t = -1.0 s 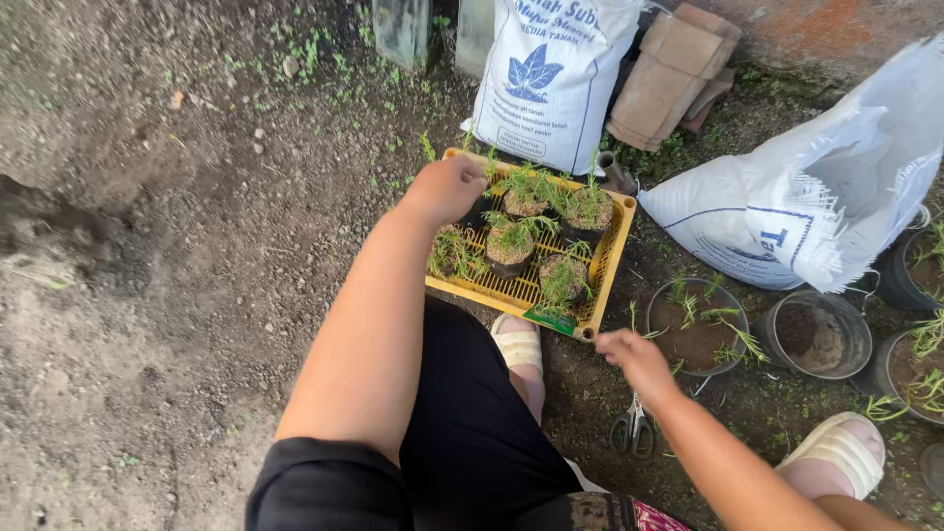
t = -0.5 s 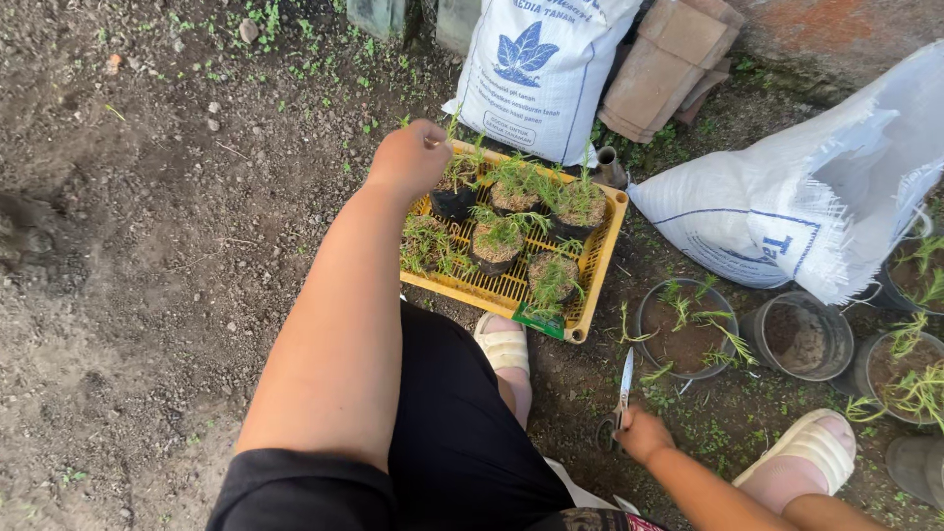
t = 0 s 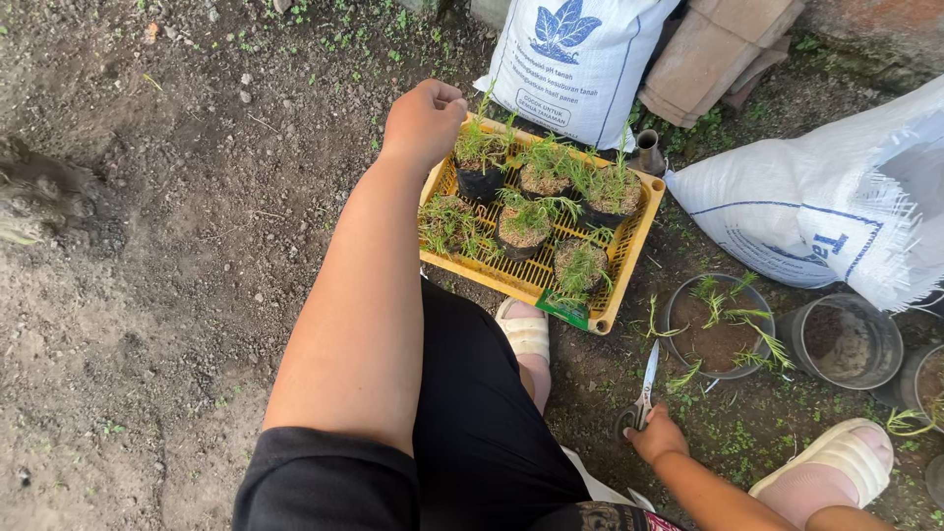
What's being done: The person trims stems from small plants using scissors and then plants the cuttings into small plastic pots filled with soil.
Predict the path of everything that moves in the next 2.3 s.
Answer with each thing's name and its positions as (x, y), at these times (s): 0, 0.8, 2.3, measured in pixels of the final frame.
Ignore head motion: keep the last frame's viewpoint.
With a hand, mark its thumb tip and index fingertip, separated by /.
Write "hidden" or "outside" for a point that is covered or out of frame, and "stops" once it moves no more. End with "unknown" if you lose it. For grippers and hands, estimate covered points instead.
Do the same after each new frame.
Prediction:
black-handled scissors: (643, 400) (625, 398) (599, 369)
left hand: (460, 108)/(456, 101) (443, 110)/(436, 106) (412, 261)/(408, 264)
right hand: (625, 433)/(652, 419) (621, 432)/(630, 405) (605, 397)/(601, 362)

